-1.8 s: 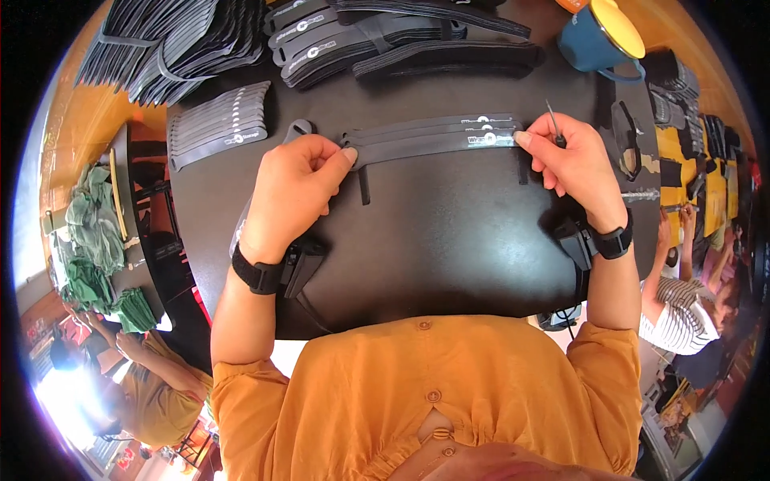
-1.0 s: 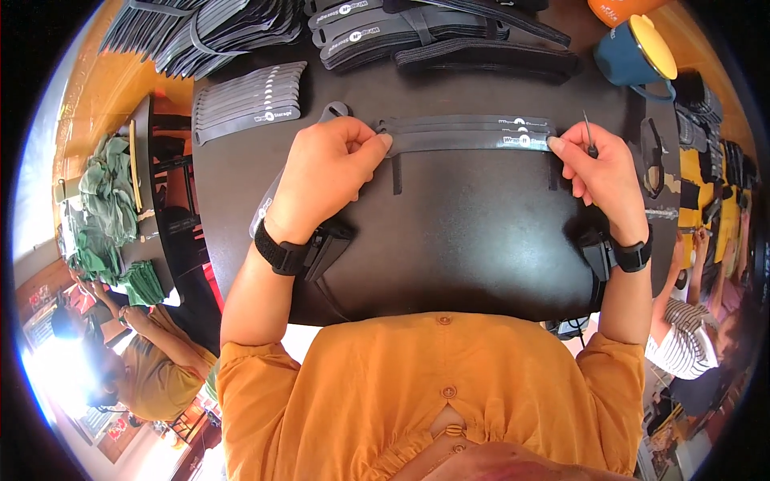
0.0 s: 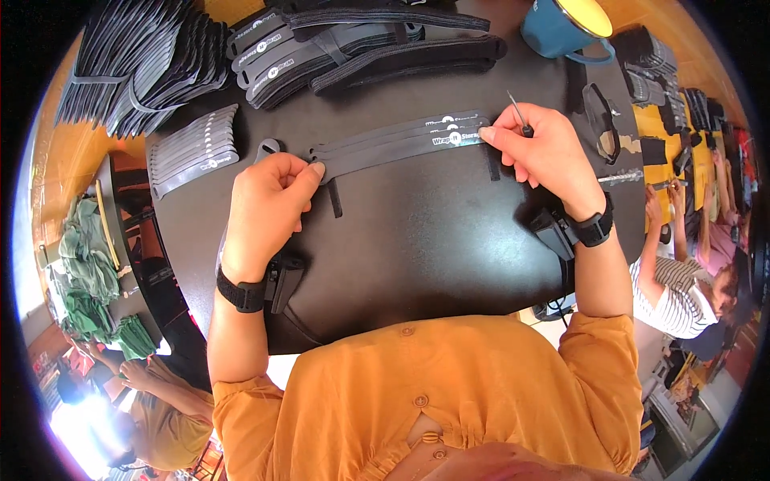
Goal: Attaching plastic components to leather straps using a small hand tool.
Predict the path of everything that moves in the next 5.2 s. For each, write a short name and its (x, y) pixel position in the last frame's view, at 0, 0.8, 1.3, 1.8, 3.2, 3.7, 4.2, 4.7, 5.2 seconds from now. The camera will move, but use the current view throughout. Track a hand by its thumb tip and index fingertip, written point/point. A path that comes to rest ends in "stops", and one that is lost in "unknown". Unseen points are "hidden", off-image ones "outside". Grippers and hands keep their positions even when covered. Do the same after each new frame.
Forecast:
small yellow-handled screwdriver: (527, 129) (524, 126) (523, 120) (514, 109) (489, 217) (389, 146) (369, 212) (368, 222) (371, 223)
gray strap with white logo: (401, 149) (400, 146) (400, 141) (394, 132) hidden hidden (387, 176) stops
bunch of gray straps: (232, 210) (232, 210) (232, 210) (232, 210) (391, 192) (290, 116) (277, 129) (284, 132) (289, 131)
left hand: (319, 169)/(311, 183) (320, 164)/(311, 180) (322, 160)/(308, 176) (318, 152)/(304, 167) (365, 237)/(391, 183) (295, 173)/(335, 115) (280, 180)/(324, 124) (286, 183)/(330, 132) (291, 181)/(333, 138)
right hand: (487, 133)/(497, 143) (484, 130)/(497, 139) (484, 124)/(496, 133) (480, 118)/(496, 125) (401, 164)/(428, 189) (400, 175)/(391, 176) (384, 238)/(401, 231) (383, 245)/(395, 234) (387, 245)/(394, 231)

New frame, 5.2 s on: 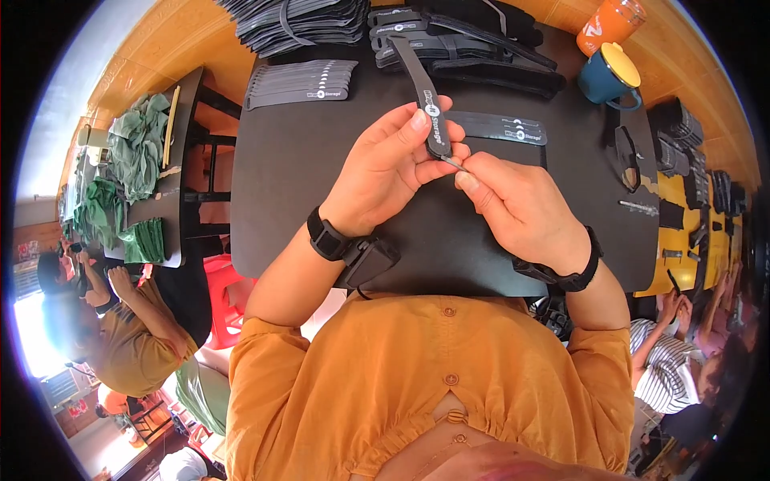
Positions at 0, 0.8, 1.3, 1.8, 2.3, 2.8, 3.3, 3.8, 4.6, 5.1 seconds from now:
small yellow-handled screwdriver: (457, 166) (459, 165) (459, 164) (464, 169) (473, 150) (473, 193) (474, 221) (464, 223) (502, 260) (507, 255)
bunch of gray straps: (421, 82) (400, 81) (390, 79) (390, 75) (397, 80) (393, 86) (393, 124) (428, 97) (406, 169) (385, 187)
left hand: (415, 109)/(445, 102) (414, 118)/(437, 113) (415, 116)/(430, 113) (417, 117)/(426, 111) (424, 120)/(428, 125) (453, 182)/(409, 189) (455, 210)/(411, 228) (440, 196)/(412, 215) (446, 246)/(421, 251) (445, 255)/(413, 265)
right hand: (466, 184)/(470, 180) (467, 182)/(478, 187) (462, 179)/(471, 181) (465, 189)/(437, 129) (471, 170)/(450, 121) (477, 204)/(451, 154) (475, 238)/(446, 185) (461, 235)/(443, 179) (446, 269)/(438, 216) (451, 246)/(440, 232)

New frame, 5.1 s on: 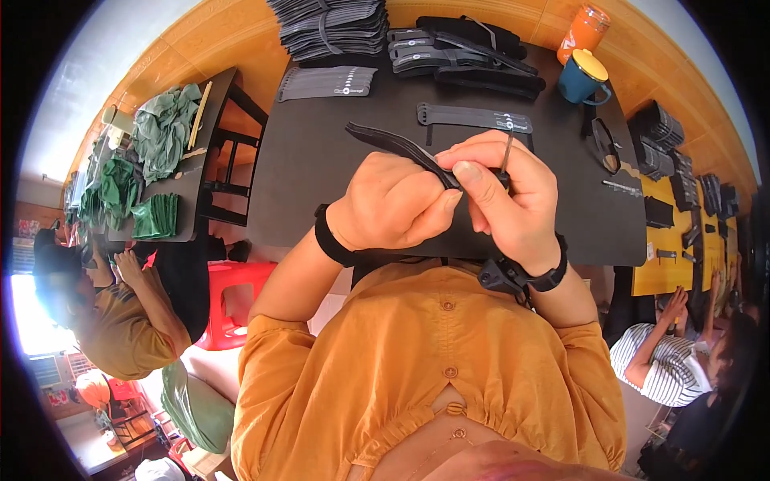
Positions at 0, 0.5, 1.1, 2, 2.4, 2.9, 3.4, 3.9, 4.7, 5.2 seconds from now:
small yellow-handled screwdriver: (503, 177) (496, 172) (487, 184) (499, 129) (488, 164) (553, 100) (488, 160) (572, 93) (560, 144) (552, 170)
bunch of gray straps: (403, 146) (413, 112) (412, 132) (456, 94) (429, 98) (466, 150) (440, 179) (453, 164) (338, 134) (338, 134)
gray strap with white logo: hidden hidden hidden hidden hidden (496, 120) (455, 127) (538, 81) (491, 192) (475, 173)
left hand: (453, 192)/(426, 200) (458, 163)/(446, 158) (452, 194)/(448, 183) (443, 159)/(447, 147) (449, 146)/(455, 133) (470, 199)/(477, 174) (455, 133)/(465, 121) (439, 184)/(444, 194) (448, 181)/(461, 155) (453, 164)/(443, 165)
right hand: (459, 170)/(449, 161) (456, 148)/(458, 143) (450, 159)/(450, 154) (463, 120)/(458, 125) (440, 188)/(437, 130) (522, 68)/(506, 72) (450, 158)/(446, 128) (569, 43)/(549, 50) (475, 207)/(465, 194) (522, 179)/(513, 166)

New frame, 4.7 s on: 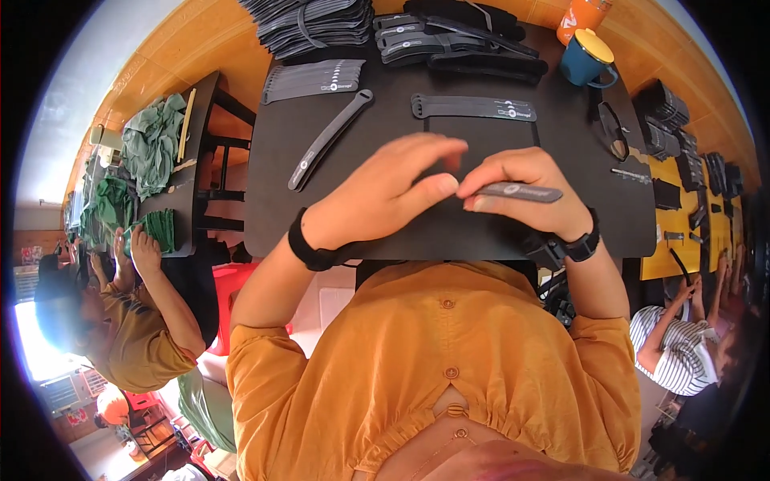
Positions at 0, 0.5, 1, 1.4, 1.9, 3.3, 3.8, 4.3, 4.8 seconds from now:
small yellow-handled screwdriver: (566, 134) (558, 160) (564, 134) (565, 131) (566, 133) (566, 131) (561, 130) (559, 128) (577, 121)
bunch of gray straps: (328, 136) (328, 136) (328, 136) (328, 136) (328, 136) (328, 136) (328, 136) (328, 136) (353, 104)
gray strap with white logo: (493, 190) (476, 164) (479, 133) (474, 124) (473, 126) (475, 124) stops
left hand: (447, 181)/(459, 150) (452, 158)/(441, 160) (422, 130)/(414, 133) (419, 122)/(407, 129) (417, 124)/(403, 134) (419, 125)/(403, 134) (416, 122)/(401, 133) (417, 121)/(402, 132) (376, 121)/(359, 119)
right hand: (477, 207)/(466, 194) (526, 171)/(516, 156) (538, 142)/(545, 148) (539, 133)/(546, 142) (537, 134)/(545, 142) (535, 129)/(544, 140) (533, 129)/(541, 140) (532, 127)/(541, 139) (554, 115)/(562, 130)

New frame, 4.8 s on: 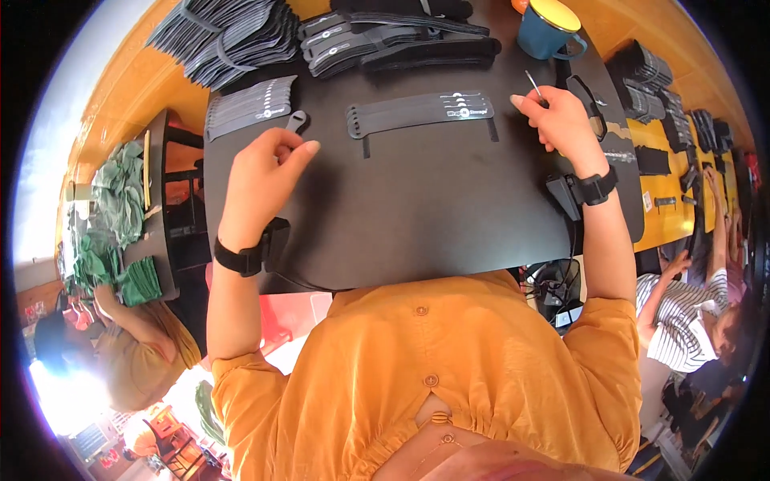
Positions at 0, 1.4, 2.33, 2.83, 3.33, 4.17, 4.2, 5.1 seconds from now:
small yellow-handled screwdriver: (544, 102) (432, 134) (376, 156) stops
bunch of gray straps: (289, 130) (316, 76) (322, 94) (326, 95) (325, 96) (300, 99) stops
left hand: (313, 146)/(297, 145) (326, 106)/(363, 84) (319, 119)/(362, 100) (319, 118)/(364, 106) (323, 121)/(363, 109) (334, 124)/(352, 123) (334, 124)/(352, 123) (329, 119)/(346, 119)
right hand: (515, 99)/(527, 113) (416, 104)/(407, 120) (384, 172)/(384, 178) (384, 175)/(388, 179) (384, 173)/(388, 180) (389, 168)/(360, 133) (390, 169)/(359, 136) (384, 164)/(356, 135)

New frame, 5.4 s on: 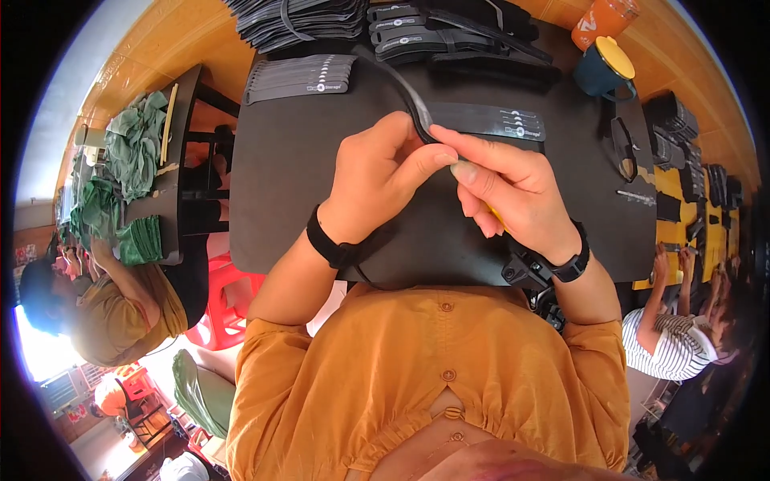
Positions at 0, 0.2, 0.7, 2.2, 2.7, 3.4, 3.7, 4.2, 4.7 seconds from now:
small yellow-handled screwdriver: (479, 192) (459, 161) (502, 186) (511, 188) (512, 167) (520, 188) (528, 188) (535, 204) (595, 202)
bunch of gray straps: (403, 87) (429, 83) (420, 105) (438, 116) (436, 126) (449, 119) (425, 136) (475, 164) (518, 196)
left hand: (445, 151)/(417, 152) (446, 154)/(420, 158) (436, 161)/(422, 171) (437, 145)/(430, 168) (461, 177)/(432, 181) (459, 174)/(424, 186) (459, 184)/(424, 193) (476, 212)/(453, 218) (478, 255)/(473, 253)
right hand: (464, 169)/(435, 133) (467, 171)/(436, 134) (487, 148)/(459, 108) (493, 157)/(479, 100) (464, 160)/(466, 153) (499, 134)/(488, 134) (470, 190)/(473, 166) (496, 177)/(493, 167) (575, 171)/(559, 161)

